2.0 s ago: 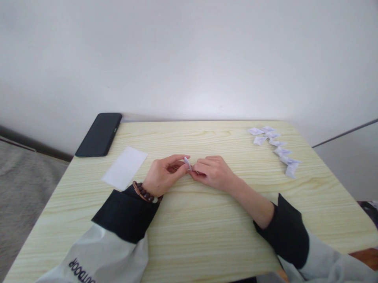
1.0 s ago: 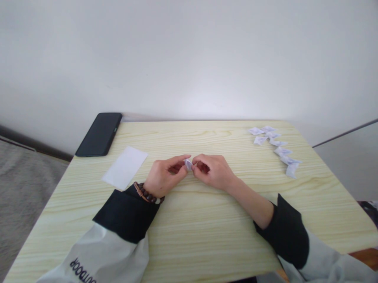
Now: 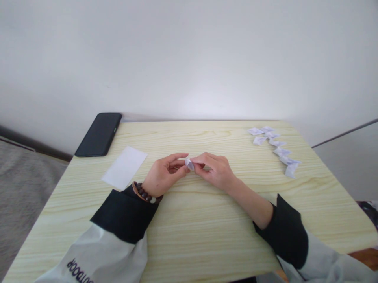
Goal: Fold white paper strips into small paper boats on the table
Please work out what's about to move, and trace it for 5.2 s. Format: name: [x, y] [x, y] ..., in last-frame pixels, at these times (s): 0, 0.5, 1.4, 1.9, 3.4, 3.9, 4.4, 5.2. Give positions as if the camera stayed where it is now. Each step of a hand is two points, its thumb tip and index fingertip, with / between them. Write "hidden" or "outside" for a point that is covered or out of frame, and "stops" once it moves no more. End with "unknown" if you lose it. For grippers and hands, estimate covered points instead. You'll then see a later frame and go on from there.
left hand: [191, 168]/[189, 155] [193, 166]/[191, 160] [192, 163]/[190, 164] [190, 165]/[190, 166] [193, 171]/[191, 178] [191, 166]/[191, 172] [194, 168]/[192, 172] [191, 170]/[183, 182]
right hand: [196, 165]/[191, 163] [194, 168]/[191, 169] [195, 167]/[189, 166] [195, 168]/[193, 168] [192, 166]/[193, 170] [193, 167]/[194, 171] [193, 163]/[194, 168] [193, 167]/[195, 174]

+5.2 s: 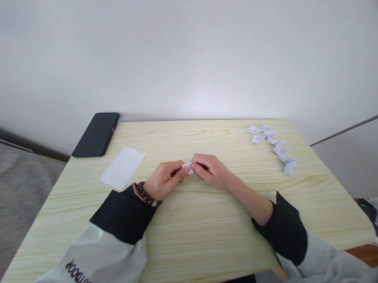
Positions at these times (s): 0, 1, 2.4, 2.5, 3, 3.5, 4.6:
left hand: [190, 169]/[182, 181] [190, 168]/[186, 181] [190, 169]/[188, 170] [190, 167]/[188, 169] [191, 170]/[188, 167] [191, 173]/[189, 170] [190, 170]/[189, 171]

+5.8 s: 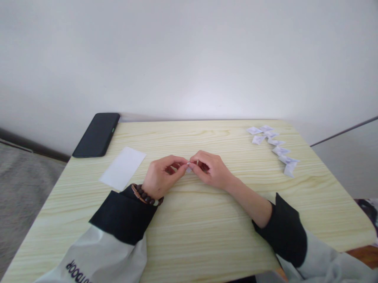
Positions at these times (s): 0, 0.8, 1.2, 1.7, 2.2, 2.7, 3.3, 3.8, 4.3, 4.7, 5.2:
small white folded paper boat: [189, 168] [188, 163] [184, 156] [187, 159] [185, 160] [184, 162] [187, 159] [186, 160] [188, 160] [184, 159] [187, 163]
left hand: [189, 166]/[188, 165] [185, 160]/[184, 160] [177, 152]/[174, 153] [185, 167]/[188, 162] [186, 165]/[186, 165] [185, 165]/[185, 166] [186, 164]/[185, 162] [187, 161]/[182, 158] [186, 162]/[186, 158] [186, 163]/[184, 157] [184, 164]/[187, 162]
right hand: [191, 167]/[190, 168] [195, 160]/[194, 163] [197, 158]/[194, 158] [197, 160]/[192, 161] [194, 165]/[187, 162] [191, 167]/[186, 165] [192, 163]/[189, 162] [189, 161]/[191, 160] [192, 158]/[195, 157] [190, 163]/[188, 161] [191, 165]/[188, 165]

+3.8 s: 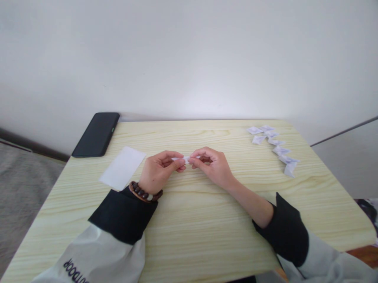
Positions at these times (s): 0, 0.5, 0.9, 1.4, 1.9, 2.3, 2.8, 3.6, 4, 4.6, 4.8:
left hand: [188, 161]/[182, 158] [186, 161]/[186, 158] [186, 162]/[184, 157] [185, 164]/[187, 162] [185, 164]/[185, 163] [186, 164]/[185, 163] [189, 166]/[188, 159] [188, 164]/[187, 159] [189, 164]/[186, 162] [189, 168]/[187, 167] [190, 169]/[187, 168]
right hand: [189, 161]/[191, 160] [192, 158]/[195, 157] [191, 163]/[188, 161] [191, 165]/[188, 165] [189, 164]/[188, 165] [190, 163]/[187, 165] [192, 159]/[192, 159] [191, 162]/[188, 162] [190, 166]/[188, 165] [190, 170]/[189, 170] [190, 170]/[189, 170]

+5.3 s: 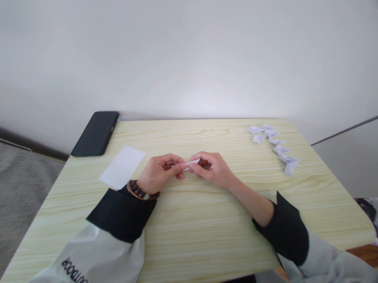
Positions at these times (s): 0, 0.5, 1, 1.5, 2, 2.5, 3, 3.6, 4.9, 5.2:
left hand: [189, 166]/[185, 167] [189, 164]/[188, 164] [190, 168]/[188, 162] [188, 166]/[186, 162] [185, 160]/[181, 159] [186, 168]/[186, 167] [182, 169]/[184, 169] [185, 167]/[185, 168] [186, 165]/[184, 162] [187, 164]/[184, 156]
right hand: [189, 168]/[189, 165] [190, 167]/[192, 164] [190, 168]/[190, 165] [190, 167]/[191, 165] [190, 161]/[189, 158] [191, 168]/[189, 168] [189, 169]/[190, 171] [190, 168]/[190, 168] [189, 166]/[191, 165] [193, 160]/[192, 159]

